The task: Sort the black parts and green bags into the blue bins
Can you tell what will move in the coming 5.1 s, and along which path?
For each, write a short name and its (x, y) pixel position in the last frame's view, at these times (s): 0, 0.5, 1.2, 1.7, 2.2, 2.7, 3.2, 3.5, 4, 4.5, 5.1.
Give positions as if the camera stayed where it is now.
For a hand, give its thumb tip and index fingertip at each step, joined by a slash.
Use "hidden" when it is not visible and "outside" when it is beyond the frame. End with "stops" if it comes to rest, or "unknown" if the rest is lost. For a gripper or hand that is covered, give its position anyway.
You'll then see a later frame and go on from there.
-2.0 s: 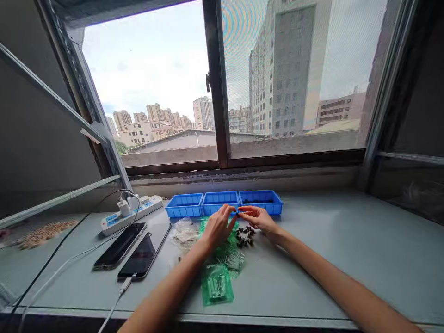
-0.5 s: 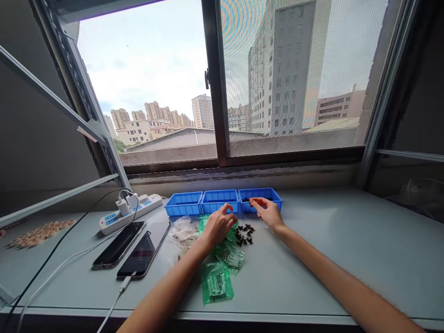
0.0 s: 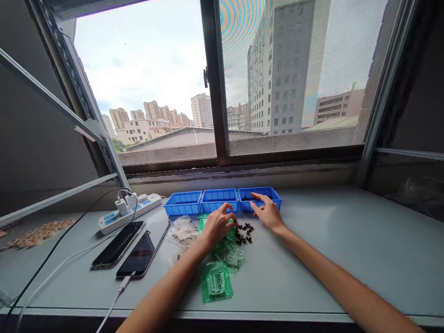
small black part: hidden hidden hidden hidden hidden (241, 223) (239, 213) (237, 213) stops
left hand: (235, 224)/(234, 222) (234, 221)/(235, 221) (237, 221)/(235, 220) (236, 219)/(235, 220) (235, 219)/(235, 219) (235, 219)/(235, 219) (236, 217)/(233, 218) (237, 218)/(234, 214) (237, 220)/(237, 212) (238, 217)/(237, 212) (237, 218)/(235, 217)
right hand: (250, 201)/(249, 195) (247, 206)/(244, 203) (242, 223)/(248, 226) (241, 225)/(243, 226) (241, 225)/(244, 226) (240, 223)/(243, 224) (239, 212)/(244, 218) (237, 212)/(238, 215) (235, 214)/(237, 210) (234, 215)/(235, 212) (233, 216)/(233, 211)

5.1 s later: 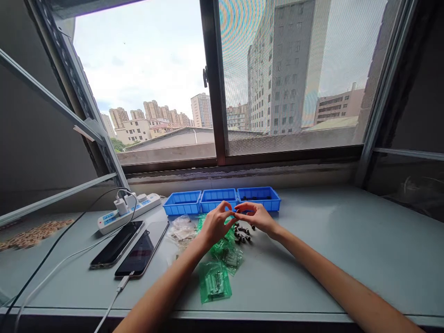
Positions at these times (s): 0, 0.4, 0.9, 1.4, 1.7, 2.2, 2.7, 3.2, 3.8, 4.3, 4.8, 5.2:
small black part: (234, 212) (235, 210) (237, 208) (235, 209) (235, 207) (251, 197) hidden hidden hidden hidden hidden hidden
small black part: hidden hidden hidden hidden hidden hidden hidden hidden hidden (241, 226) (239, 218) (237, 214)
left hand: (236, 218)/(234, 217) (235, 215)/(235, 212) (234, 212)/(234, 208) (234, 212)/(235, 208) (235, 213)/(233, 208) (231, 213)/(232, 213) (232, 215)/(231, 216) (232, 215)/(232, 216) (233, 213)/(232, 215) (235, 213)/(232, 216) (240, 217)/(235, 215) (236, 215)/(234, 213)
right hand: (232, 216)/(232, 211) (235, 212)/(234, 209) (236, 210)/(235, 207) (235, 213)/(232, 209) (236, 210)/(233, 207) (250, 195)/(249, 197) (254, 198)/(252, 192) (244, 215)/(250, 221) (241, 233)/(239, 229) (244, 229)/(241, 228) (237, 221)/(236, 223) (237, 215)/(234, 216)

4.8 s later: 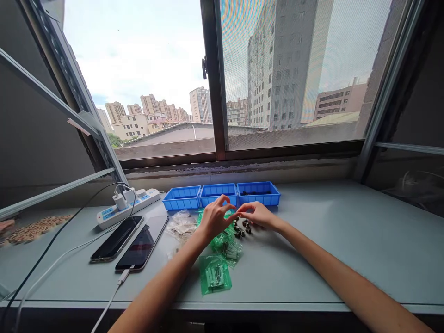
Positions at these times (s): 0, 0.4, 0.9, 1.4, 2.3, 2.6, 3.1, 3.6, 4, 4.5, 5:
small black part: (238, 213) (237, 208) (235, 207) (235, 206) (248, 192) hidden hidden hidden hidden hidden hidden
right hand: (237, 215)/(235, 217) (236, 209)/(233, 210) (236, 209)/(231, 207) (235, 209)/(231, 207) (248, 194)/(247, 190) (242, 200)/(243, 187) (239, 219)/(243, 217) (242, 230)/(240, 226) (239, 229)/(241, 227) (238, 227)/(242, 225) (240, 224)/(241, 224)

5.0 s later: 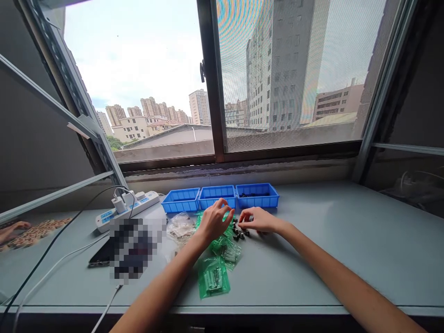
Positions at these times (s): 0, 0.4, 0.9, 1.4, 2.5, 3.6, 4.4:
small black part: hidden hidden hidden hidden (238, 224) (239, 204) (234, 207)
left hand: (232, 210)/(229, 213) (232, 211)/(229, 213) (232, 211)/(230, 214) (232, 211)/(230, 213) (232, 211)/(230, 214) (232, 211)/(233, 204) (234, 211)/(233, 209)
right hand: (239, 226)/(240, 226) (242, 226)/(241, 226) (241, 225)/(240, 225) (238, 230)/(237, 226) (242, 228)/(237, 225) (238, 205)/(239, 199) (233, 211)/(232, 206)

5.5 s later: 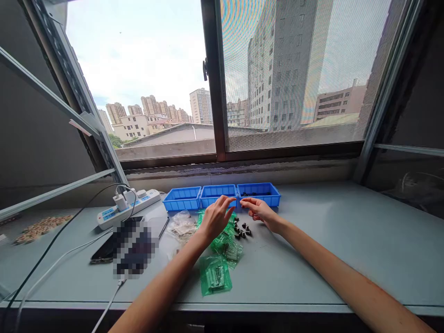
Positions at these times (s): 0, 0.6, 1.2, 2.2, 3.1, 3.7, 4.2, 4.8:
small black part: hidden hidden hidden hidden (238, 220) (237, 212) (237, 211) (237, 208)
left hand: (233, 207)/(235, 201) (234, 213)/(233, 214) (235, 215)/(232, 216) (235, 213)/(232, 217) (236, 219)/(234, 221) (235, 217)/(234, 219) (239, 215)/(234, 215) (234, 210)/(234, 206)
right hand: (239, 203)/(238, 203) (241, 200)/(240, 200) (244, 199)/(243, 197) (244, 242)/(238, 224) (240, 224)/(239, 223) (237, 213)/(238, 216) (236, 210)/(235, 213) (236, 209)/(234, 214)

